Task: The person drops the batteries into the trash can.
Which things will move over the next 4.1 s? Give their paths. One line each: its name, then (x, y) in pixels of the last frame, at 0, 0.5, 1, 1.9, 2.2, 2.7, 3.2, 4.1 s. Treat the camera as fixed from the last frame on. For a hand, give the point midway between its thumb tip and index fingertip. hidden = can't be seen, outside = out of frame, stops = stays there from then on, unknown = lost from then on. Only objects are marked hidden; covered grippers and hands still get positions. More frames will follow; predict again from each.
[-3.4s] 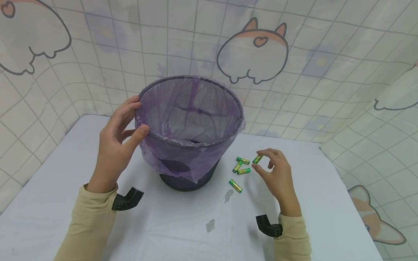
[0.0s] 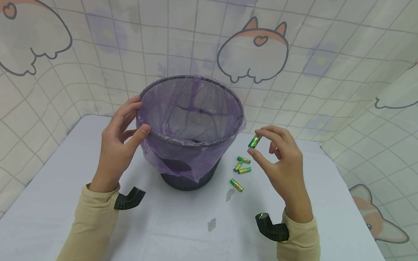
green and yellow battery: (255, 141) (252, 138) (248, 136) (239, 128) (234, 128) (227, 123) (224, 123) hidden
right hand: (251, 142) (249, 138) (245, 136) (236, 129) (232, 129) (225, 125) (222, 124) (231, 130)

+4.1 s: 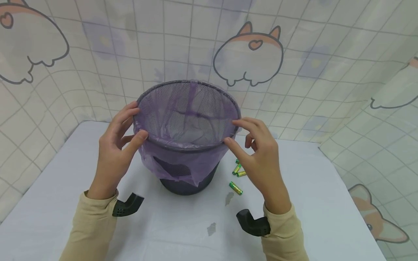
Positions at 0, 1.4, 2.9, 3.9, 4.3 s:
right hand: (229, 133) (247, 149) (250, 168) (246, 175) (243, 178)

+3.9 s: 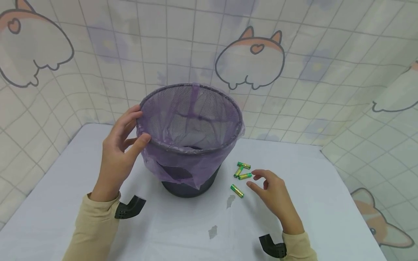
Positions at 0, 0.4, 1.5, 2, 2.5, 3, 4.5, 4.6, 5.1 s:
green and yellow battery: (237, 191) (237, 191) (236, 190) (237, 190) (239, 186) (241, 181) (252, 171) (253, 169) (255, 164)
right hand: (248, 177) (245, 180) (236, 189) (236, 189) (238, 186) (241, 182) (252, 172) (252, 171) (255, 165)

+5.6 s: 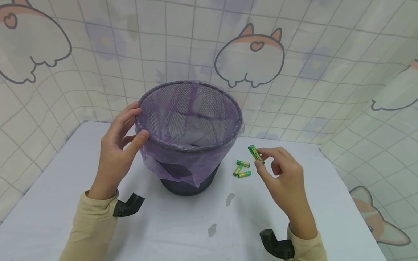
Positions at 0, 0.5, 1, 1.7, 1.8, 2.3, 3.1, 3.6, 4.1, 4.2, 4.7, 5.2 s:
green and yellow battery: (256, 154) (256, 147) (250, 141) (242, 137) (240, 136) (236, 133) (220, 138) hidden hidden hidden hidden hidden
right hand: (255, 156) (255, 148) (250, 144) (243, 138) (242, 137) (240, 133) (233, 130) (238, 134) (246, 139) (246, 141) (247, 144) (249, 145)

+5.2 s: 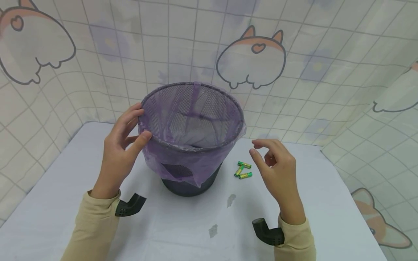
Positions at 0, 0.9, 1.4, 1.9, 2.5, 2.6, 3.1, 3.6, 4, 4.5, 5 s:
right hand: (250, 146) (254, 149) (255, 150) (254, 151) (249, 154) (249, 154) (248, 156) (247, 158) (246, 160) stops

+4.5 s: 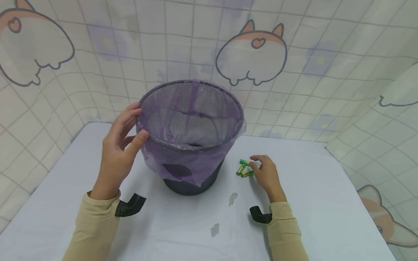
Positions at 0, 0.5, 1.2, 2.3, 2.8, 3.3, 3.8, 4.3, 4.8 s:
green and yellow battery: (246, 163) (246, 163) (246, 163) (251, 153) (253, 148) (259, 142) (261, 140) stops
right hand: (248, 159) (246, 161) (246, 164) (251, 153) (253, 149) (259, 145) (262, 143) stops

